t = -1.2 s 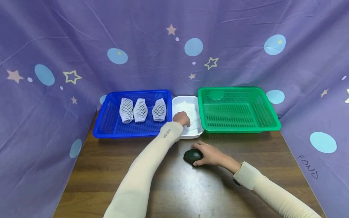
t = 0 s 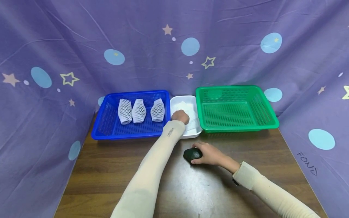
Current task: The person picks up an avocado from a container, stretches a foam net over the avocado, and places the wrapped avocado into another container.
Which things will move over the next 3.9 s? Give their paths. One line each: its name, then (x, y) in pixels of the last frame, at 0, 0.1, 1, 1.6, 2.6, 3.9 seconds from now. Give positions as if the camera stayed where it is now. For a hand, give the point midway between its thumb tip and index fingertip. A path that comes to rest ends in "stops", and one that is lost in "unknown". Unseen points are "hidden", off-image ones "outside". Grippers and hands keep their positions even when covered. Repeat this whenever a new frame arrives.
dark green avocado: (193, 155) (193, 155) (197, 155) (198, 154) stops
white foam net sleeve: hidden hidden hidden (185, 117) (184, 117) (178, 152)
left hand: (179, 120) (179, 118) (177, 115) (175, 112) (176, 115) (170, 151)

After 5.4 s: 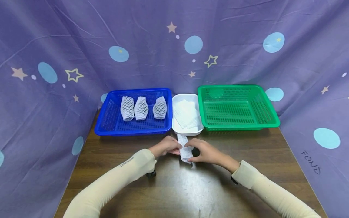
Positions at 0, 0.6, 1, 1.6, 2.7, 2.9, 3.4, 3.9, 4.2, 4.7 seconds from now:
left hand: (177, 147) (180, 148) (184, 154) (180, 147) (178, 148) (181, 146) (181, 146) (179, 141) (180, 141) (176, 146)
right hand: (182, 153) (184, 151) (185, 149) (188, 146) (184, 146) (184, 145) (186, 146) (186, 144) (182, 142) (187, 141)

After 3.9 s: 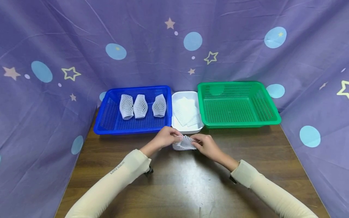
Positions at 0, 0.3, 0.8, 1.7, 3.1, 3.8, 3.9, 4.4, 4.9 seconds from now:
left hand: (178, 139) (180, 140) (176, 145) (178, 144) (175, 143) (177, 144) stops
right hand: (186, 142) (182, 141) (186, 140) (185, 141) (184, 143) (190, 142) (191, 144) (195, 150) (195, 147)

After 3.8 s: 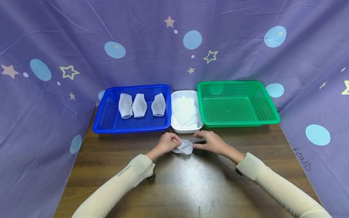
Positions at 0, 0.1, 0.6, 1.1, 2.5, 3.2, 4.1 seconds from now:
white foam net sleeve: (184, 147) (184, 147) (184, 149) (184, 148) (181, 147) (180, 147) (181, 139)
left hand: (177, 144) (177, 144) (176, 146) (176, 146) (180, 142) (183, 144) (183, 148)
right hand: (189, 142) (190, 144) (194, 149) (195, 147) (187, 145) stops

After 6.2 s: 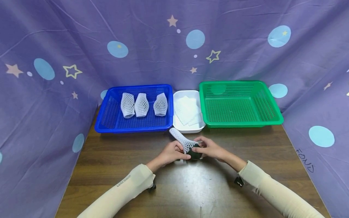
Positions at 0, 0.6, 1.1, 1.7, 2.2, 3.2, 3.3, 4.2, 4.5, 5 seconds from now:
dark green avocado: (194, 151) (193, 147) (194, 144) (193, 146) (194, 146) (190, 147) (190, 147) (188, 150) stops
left hand: (182, 154) (180, 150) (183, 151) (180, 150) (184, 153) (183, 145) (183, 145) (183, 150) (181, 149) (180, 148)

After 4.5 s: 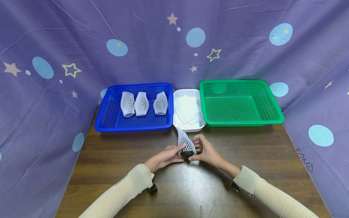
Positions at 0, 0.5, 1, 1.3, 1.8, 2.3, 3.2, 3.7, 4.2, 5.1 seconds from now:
dark green avocado: (187, 151) (189, 151) (189, 151) (188, 149) (188, 147) (189, 146) (192, 143) (192, 141) (190, 141) (182, 134)
white foam net sleeve: (185, 142) (186, 144) (186, 144) (186, 144) (186, 144) (188, 143) (191, 141) (191, 140) (189, 139) (182, 133)
left hand: (181, 148) (180, 147) (181, 147) (183, 149) (183, 151) (183, 151) (189, 152) (187, 148) (182, 140) (178, 133)
right hand: (187, 150) (185, 149) (187, 149) (187, 149) (188, 148) (189, 146) (190, 146) (191, 145) (191, 139) (184, 133)

